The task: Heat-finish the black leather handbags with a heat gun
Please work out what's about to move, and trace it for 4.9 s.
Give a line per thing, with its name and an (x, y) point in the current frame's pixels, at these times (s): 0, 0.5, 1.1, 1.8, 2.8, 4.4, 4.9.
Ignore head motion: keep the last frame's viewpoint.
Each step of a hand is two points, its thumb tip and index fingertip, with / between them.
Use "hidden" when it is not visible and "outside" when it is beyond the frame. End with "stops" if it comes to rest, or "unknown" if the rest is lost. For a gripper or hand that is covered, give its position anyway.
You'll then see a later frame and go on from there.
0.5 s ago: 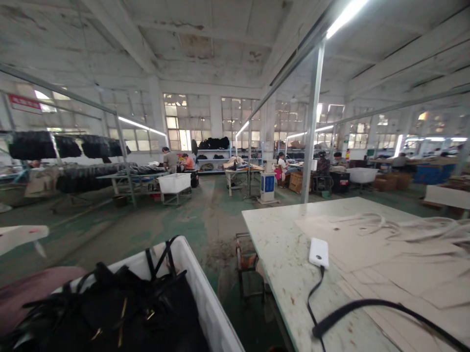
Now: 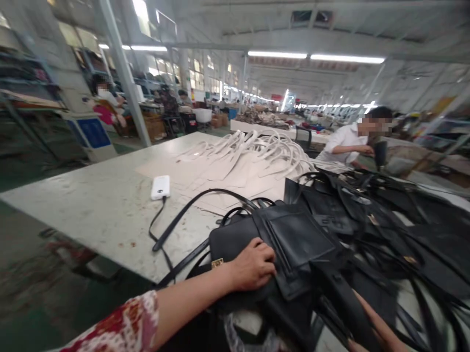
black heat gun with hose: hidden (335, 339) (316, 296) (292, 247) (376, 291) hidden hidden
black leather flap handbag: (275, 254) (273, 256) (268, 248) (259, 269) (262, 261) (308, 244) (317, 173)
left hand: (274, 279)/(277, 276) (278, 281)/(285, 283) (274, 277)/(284, 280) (282, 304)/(287, 295) (283, 298)/(291, 294) (340, 184)/(340, 188) (312, 212)/(319, 192)

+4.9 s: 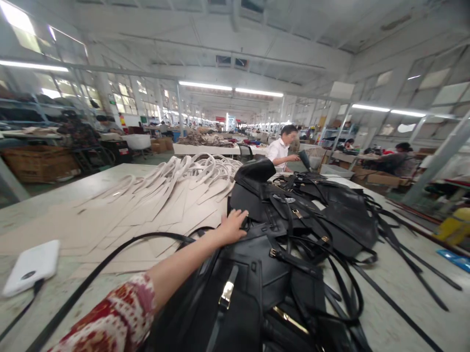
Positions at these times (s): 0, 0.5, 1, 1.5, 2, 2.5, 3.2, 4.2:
black heat gun with hose: hidden (301, 336) (274, 292) (246, 295) (199, 284) (211, 286) (185, 286) (212, 293)
black leather flap handbag: (217, 303) (217, 303) (217, 303) (217, 303) (217, 303) (217, 303) (217, 303) (194, 344)
left hand: (245, 236)/(249, 213) outside outside outside/(223, 323) outside/(192, 305) outside/(186, 307) outside/(187, 310) (180, 298)/(188, 284)

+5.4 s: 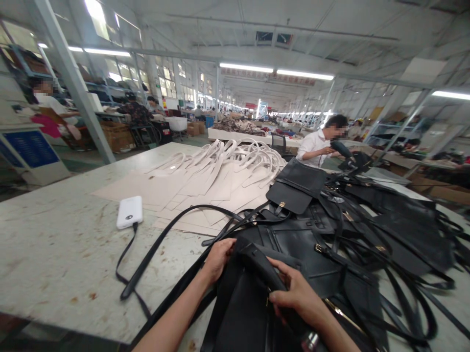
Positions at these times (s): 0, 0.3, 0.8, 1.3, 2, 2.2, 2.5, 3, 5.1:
black heat gun with hose: (266, 272) (255, 246) (359, 297) (339, 338) (264, 339) (242, 339) (228, 331) (257, 296) (264, 337)
black leather flap handbag: (250, 303) (244, 303) (255, 253) (254, 254) (255, 258) (257, 261) (257, 262) (257, 261) (261, 298)
left hand: (237, 243)/(241, 245) (243, 247)/(245, 247) (235, 229)/(229, 211) (285, 327)/(290, 284) (204, 315)/(202, 291) (211, 326)/(213, 304) (212, 325)/(213, 300) (211, 296)/(216, 299) (229, 322)/(229, 311)
right hand: (273, 298)/(266, 259) (255, 261)/(255, 234) (364, 325)/(362, 285) outside/(337, 328) unknown

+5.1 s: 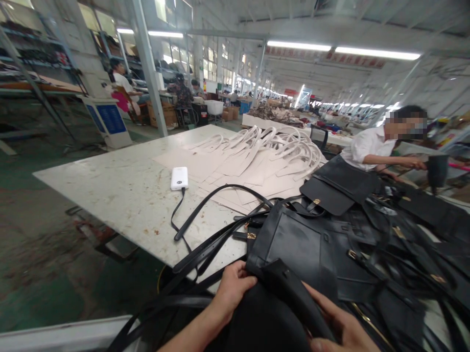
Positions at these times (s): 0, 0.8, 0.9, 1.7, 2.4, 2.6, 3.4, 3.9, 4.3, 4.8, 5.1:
black heat gun with hose: (297, 298) (293, 282) (284, 292) (290, 280) (279, 287) (276, 290) (302, 289) (302, 281) (384, 282) (340, 309) (315, 280)
black leather flap handbag: (283, 274) (282, 273) (284, 272) (285, 272) (291, 273) (291, 275) (289, 275) (291, 280) (281, 263) (277, 265) (274, 262)
left hand: (258, 280)/(257, 272) (248, 269)/(253, 266) (243, 259)/(254, 266) (254, 269)/(250, 269) (256, 260)/(257, 262) (255, 263)/(257, 266) (263, 278)/(264, 252) (268, 275)/(268, 249) (262, 242)/(260, 229) (257, 242)/(253, 228) (255, 242)/(251, 227)
right hand: (311, 338)/(289, 282) (302, 316)/(289, 267) (298, 338)/(279, 277) (297, 316)/(289, 270) unknown

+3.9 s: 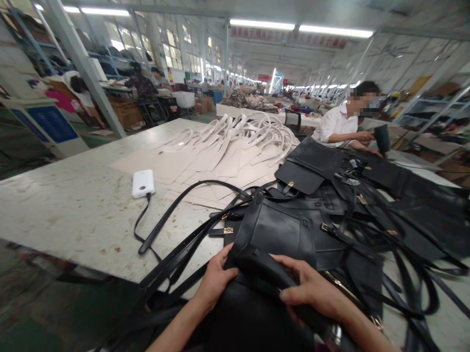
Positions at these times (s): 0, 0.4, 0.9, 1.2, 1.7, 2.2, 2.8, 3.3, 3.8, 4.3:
black heat gun with hose: (270, 272) (343, 255) (308, 289) (285, 267) (301, 280) (313, 291) (336, 291) (326, 299) (315, 308) (296, 274)
black leather flap handbag: (264, 271) (253, 256) (252, 258) (250, 255) (251, 256) (252, 258) (255, 263) (249, 257) stops
left hand: (241, 272)/(241, 244) (232, 239)/(231, 226) (229, 239)/(226, 225) (228, 240)/(224, 224) (228, 240)/(225, 225) (227, 240)/(228, 225) (240, 245)/(242, 224) (282, 308)/(281, 300) (272, 298)/(278, 301) (272, 300)/(277, 304)
right hand: (284, 300)/(266, 256) (349, 284)/(345, 249) (334, 327)/(309, 279) (295, 295)/(288, 254) (327, 319)/(301, 269) (336, 323)/(296, 272) (348, 320)/(337, 276) unknown

